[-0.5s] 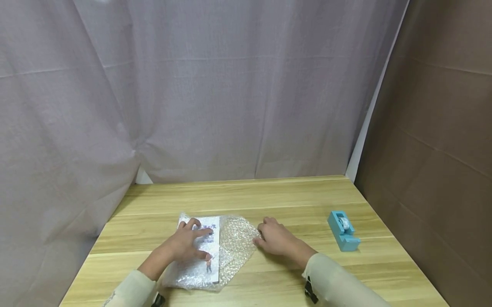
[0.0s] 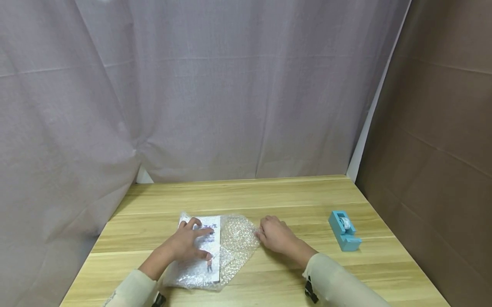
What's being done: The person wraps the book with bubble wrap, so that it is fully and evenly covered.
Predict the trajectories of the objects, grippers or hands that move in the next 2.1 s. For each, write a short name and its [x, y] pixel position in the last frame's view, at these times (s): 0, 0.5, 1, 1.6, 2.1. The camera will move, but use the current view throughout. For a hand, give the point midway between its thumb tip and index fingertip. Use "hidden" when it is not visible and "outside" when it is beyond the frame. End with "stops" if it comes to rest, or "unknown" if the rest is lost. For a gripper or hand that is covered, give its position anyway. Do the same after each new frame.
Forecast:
right hand: [268, 233] [269, 231] [268, 228] [263, 221] unknown

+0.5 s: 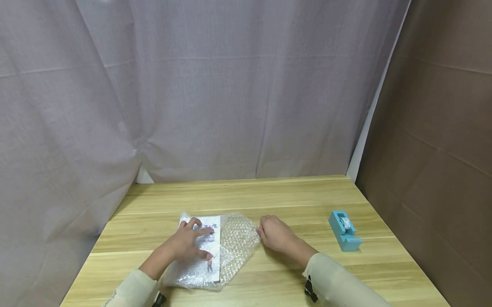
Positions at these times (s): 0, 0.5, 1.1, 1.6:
right hand: [269, 231] [269, 228] [263, 221] unknown

